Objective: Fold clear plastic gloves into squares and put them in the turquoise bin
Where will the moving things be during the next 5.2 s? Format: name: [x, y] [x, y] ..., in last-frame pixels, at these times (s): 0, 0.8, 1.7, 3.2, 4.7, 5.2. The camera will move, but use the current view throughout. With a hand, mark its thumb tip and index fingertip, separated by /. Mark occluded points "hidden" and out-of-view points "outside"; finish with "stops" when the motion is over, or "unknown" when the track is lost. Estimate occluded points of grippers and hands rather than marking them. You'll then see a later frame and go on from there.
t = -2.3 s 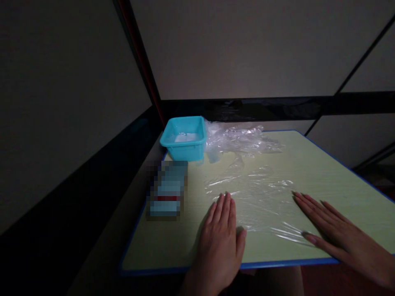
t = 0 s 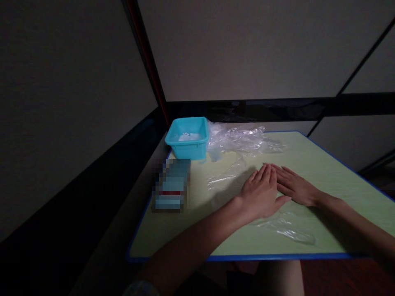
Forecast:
left hand: [291, 198]/[274, 169] [279, 208]/[265, 182] [264, 211]/[258, 188] [264, 212]/[253, 185] [258, 193]/[244, 172] [258, 189]/[245, 170]
right hand: [272, 186]/[263, 168] [271, 187]/[264, 166] [271, 179]/[265, 159] [256, 180]/[248, 163] [255, 180]/[247, 162] [260, 166]/[251, 153]

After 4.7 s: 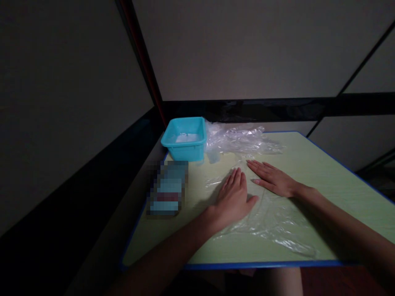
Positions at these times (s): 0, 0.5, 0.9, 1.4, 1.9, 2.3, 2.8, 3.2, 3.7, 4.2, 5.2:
left hand: [257, 196]/[243, 174] [258, 192]/[244, 172] [258, 191]/[244, 170] [254, 191]/[242, 172] [238, 193]/[230, 175] [239, 195]/[231, 175] [240, 195]/[231, 176] [240, 196]/[230, 176] [240, 196]/[229, 176] [238, 197]/[226, 176] [244, 190]/[233, 171]
right hand: [255, 182]/[246, 164] [260, 169]/[250, 154] [248, 182]/[239, 164] [247, 184]/[238, 167] unknown

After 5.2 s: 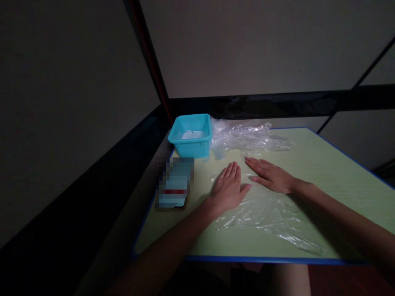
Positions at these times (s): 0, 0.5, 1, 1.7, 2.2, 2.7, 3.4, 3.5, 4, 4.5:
left hand: [250, 186]/[239, 168] [239, 191]/[230, 172] unknown

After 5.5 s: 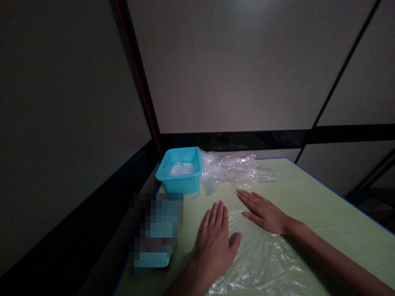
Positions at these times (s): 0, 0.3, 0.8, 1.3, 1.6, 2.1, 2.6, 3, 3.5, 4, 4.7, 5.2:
left hand: [240, 233]/[227, 208] [240, 234]/[227, 208] [236, 231]/[224, 205] [232, 234]/[227, 210] [234, 235]/[227, 210] [236, 237]/[227, 210] [237, 238]/[226, 210] [243, 237]/[229, 205] [257, 217]/[243, 197] [243, 225]/[233, 205] [236, 238]/[225, 210] [238, 238]/[226, 209]
right hand: [245, 216]/[236, 195] [244, 216]/[237, 195] [252, 202]/[244, 187] [257, 198]/[245, 189] [245, 217]/[235, 196] [245, 218]/[236, 197] [248, 210]/[238, 195] unknown

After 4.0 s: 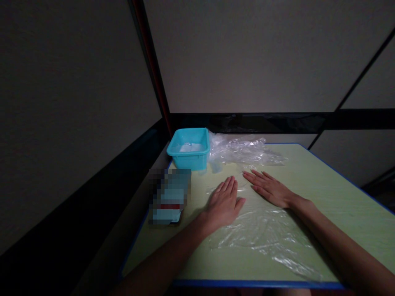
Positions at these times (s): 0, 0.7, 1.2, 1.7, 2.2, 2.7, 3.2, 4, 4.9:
clear plastic glove: [257, 216] [257, 216] [257, 215] [255, 215] [255, 215] hidden hidden [254, 210] [255, 208]
left hand: [244, 199]/[237, 182] [237, 208]/[229, 186] stops

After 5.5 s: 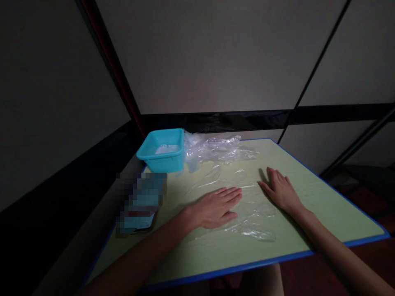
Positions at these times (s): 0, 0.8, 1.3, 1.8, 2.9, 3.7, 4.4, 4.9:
left hand: [237, 216]/[244, 197] [239, 215]/[237, 192] unknown
right hand: [260, 182]/[265, 169] [265, 185]/[268, 174] [267, 187]/[270, 175] [267, 186]/[268, 174] [267, 186]/[271, 173] [267, 186]/[272, 173] [273, 210]/[275, 191] [273, 209]/[278, 190]

